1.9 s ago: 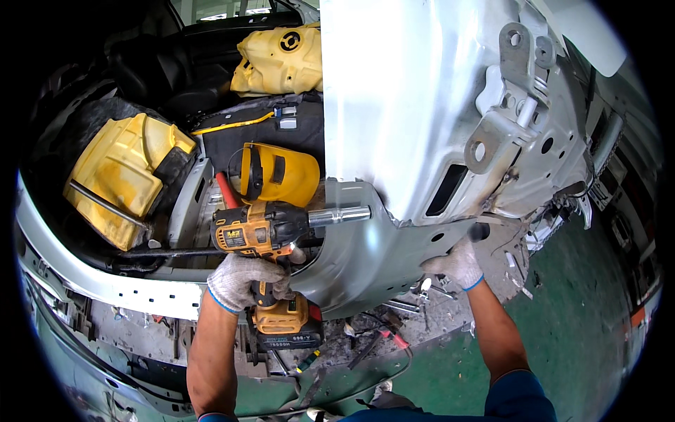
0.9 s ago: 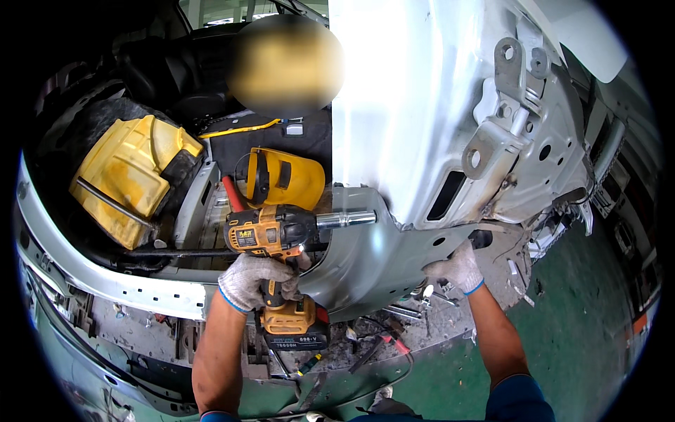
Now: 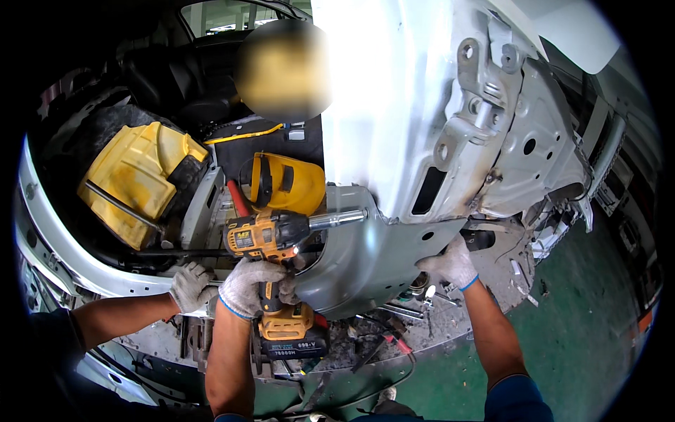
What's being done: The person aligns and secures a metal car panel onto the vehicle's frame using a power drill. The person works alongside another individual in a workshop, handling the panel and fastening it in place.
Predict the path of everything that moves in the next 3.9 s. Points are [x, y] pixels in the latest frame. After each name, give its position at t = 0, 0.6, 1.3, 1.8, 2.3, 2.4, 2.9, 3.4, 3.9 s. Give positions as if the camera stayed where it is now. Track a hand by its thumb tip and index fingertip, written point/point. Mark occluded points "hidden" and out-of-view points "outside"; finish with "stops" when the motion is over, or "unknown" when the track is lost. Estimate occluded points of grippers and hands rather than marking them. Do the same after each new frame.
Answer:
orange and black cordless impact driver: [275, 267] [304, 370] [296, 349] [290, 345] stops
curved grey metal car panel: [366, 258] [359, 264] [388, 257] [365, 259] [354, 265] [353, 266] [356, 262] stops
left hand: [278, 269]/[293, 251] [313, 381]/[306, 363] [258, 413]/[257, 408] [331, 371]/[333, 366] [326, 268]/[316, 255] [323, 269]/[313, 258] [329, 260]/[321, 253] [328, 259]/[318, 253] [330, 248]/[325, 251]
right hand: [418, 264]/[423, 237] [417, 258]/[421, 231] [463, 237]/[453, 230] [422, 264]/[426, 240] [415, 264]/[418, 236] [416, 264]/[419, 235] [415, 260]/[421, 229] stops

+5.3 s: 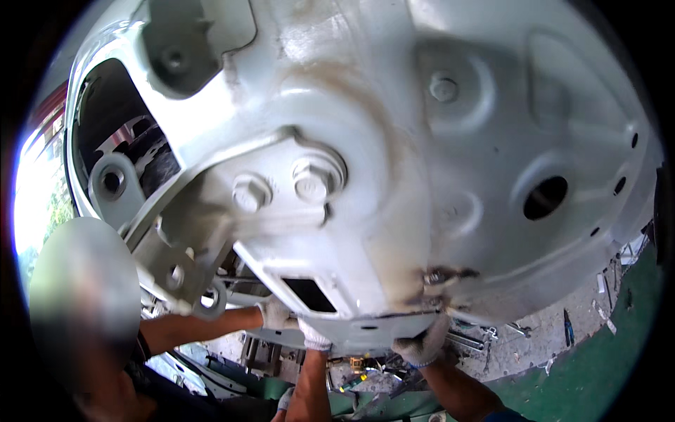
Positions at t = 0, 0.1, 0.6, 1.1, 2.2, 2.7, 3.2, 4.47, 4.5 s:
curved grey metal car panel: [353, 333] [349, 332] [354, 323] [363, 311] [363, 305] [362, 312] [363, 305] [360, 323] [360, 321]
left hand: [306, 312]/[315, 302] [303, 317]/[311, 308] [381, 366]/[348, 357] [419, 352]/[389, 332] [422, 353]/[389, 340] [430, 340]/[397, 334] [422, 342]/[393, 340] [424, 343]/[399, 337] [424, 343]/[400, 335]
right hand: [390, 345]/[409, 298] [379, 347]/[416, 296] [387, 323]/[418, 279] [394, 313]/[423, 273] [405, 305]/[432, 250] [411, 297]/[424, 254] [420, 278]/[434, 239] [431, 325]/[439, 303] [434, 335]/[438, 320]

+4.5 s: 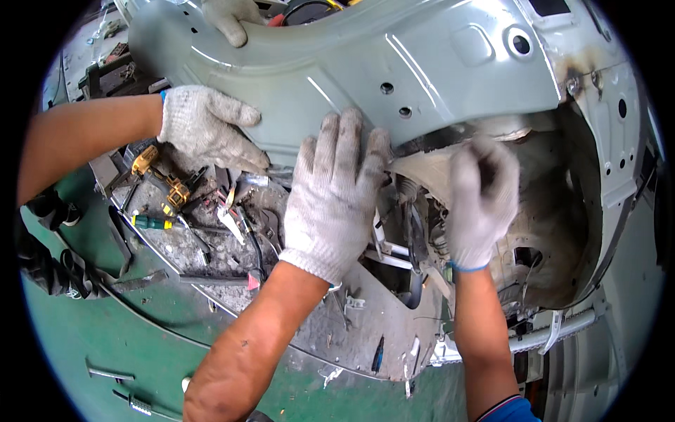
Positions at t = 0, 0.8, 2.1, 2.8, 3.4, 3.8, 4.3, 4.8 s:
curved grey metal car panel: [353, 66] [352, 72] [358, 67] [354, 64] [354, 80] [357, 81] [351, 78] [354, 75]
left hand: [364, 185]/[378, 130] [375, 184]/[381, 138] [399, 150]/[368, 135] [389, 157]/[357, 150] [395, 162]/[361, 156] stops
right hand: [454, 154]/[470, 141] [404, 155]/[409, 132] [448, 113]/[450, 129] [420, 118]/[430, 112] [421, 125]/[428, 127] [416, 125]/[427, 125] [413, 124]/[428, 121] [417, 121]/[428, 116]

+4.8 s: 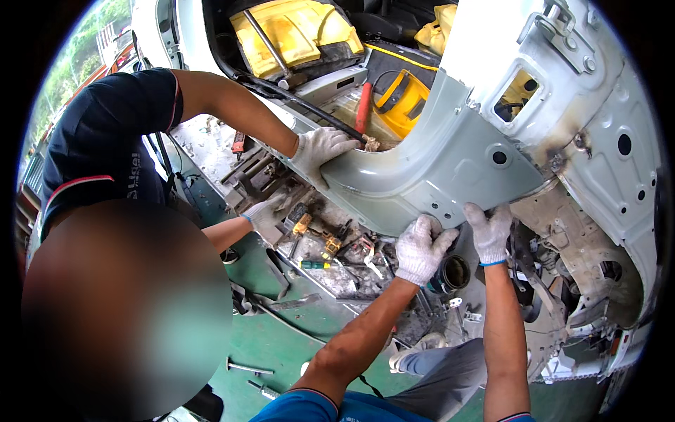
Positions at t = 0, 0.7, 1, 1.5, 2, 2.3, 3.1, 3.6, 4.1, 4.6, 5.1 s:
curved grey metal car panel: [425, 179] [428, 181] [427, 180] [427, 180] [431, 177] [425, 175] [421, 175] [427, 178] [424, 172] [421, 168] [426, 165]
left hand: [454, 231]/[435, 232] [451, 233]/[432, 235] [454, 233]/[433, 235] [453, 233]/[432, 233] [453, 230]/[433, 231] [446, 227]/[426, 231] [442, 229]/[425, 229] [362, 302]/[360, 304] [267, 391]/[263, 393] [292, 369]/[288, 367] [292, 384]/[285, 384]
right hand: [465, 206]/[482, 188] [462, 208]/[480, 190] [462, 209]/[480, 190] [457, 210]/[478, 191] [459, 208]/[483, 189] [454, 204]/[476, 187] [447, 201]/[476, 187] [450, 200]/[480, 190] [457, 197]/[479, 177] [456, 196]/[474, 187] [470, 189]/[484, 178]

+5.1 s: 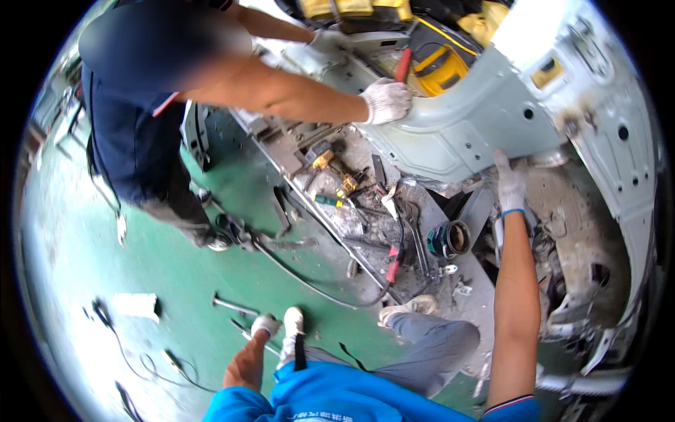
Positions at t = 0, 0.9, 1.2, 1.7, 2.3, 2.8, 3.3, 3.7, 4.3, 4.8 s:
curved grey metal car panel: [462, 122] [466, 124] [467, 127] [466, 124] [470, 121] [467, 123] [468, 123] [470, 123] [470, 128] [478, 134]
left hand: [282, 321]/[274, 321] [293, 307]/[285, 307] [305, 300]/[299, 299] [309, 309]/[301, 307] [328, 293]/[319, 291] [441, 188]/[429, 152] [459, 184]/[435, 146] [473, 180]/[449, 128] [467, 187]/[448, 130] [455, 180]/[438, 115]

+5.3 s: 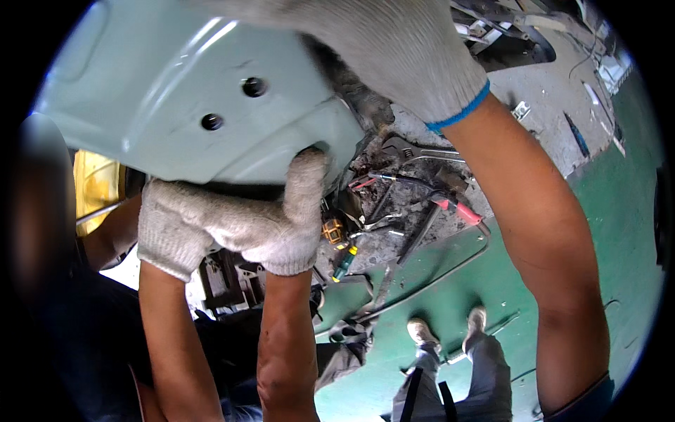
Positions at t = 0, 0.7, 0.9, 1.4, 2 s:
curved grey metal car panel: [200, 95] [216, 93] [211, 100] [210, 95] [204, 102]
left hand: [316, 154]/[180, 154] [274, 145]/[152, 154] [256, 143]/[159, 154] [247, 147]/[163, 146] [242, 152]/[159, 161]

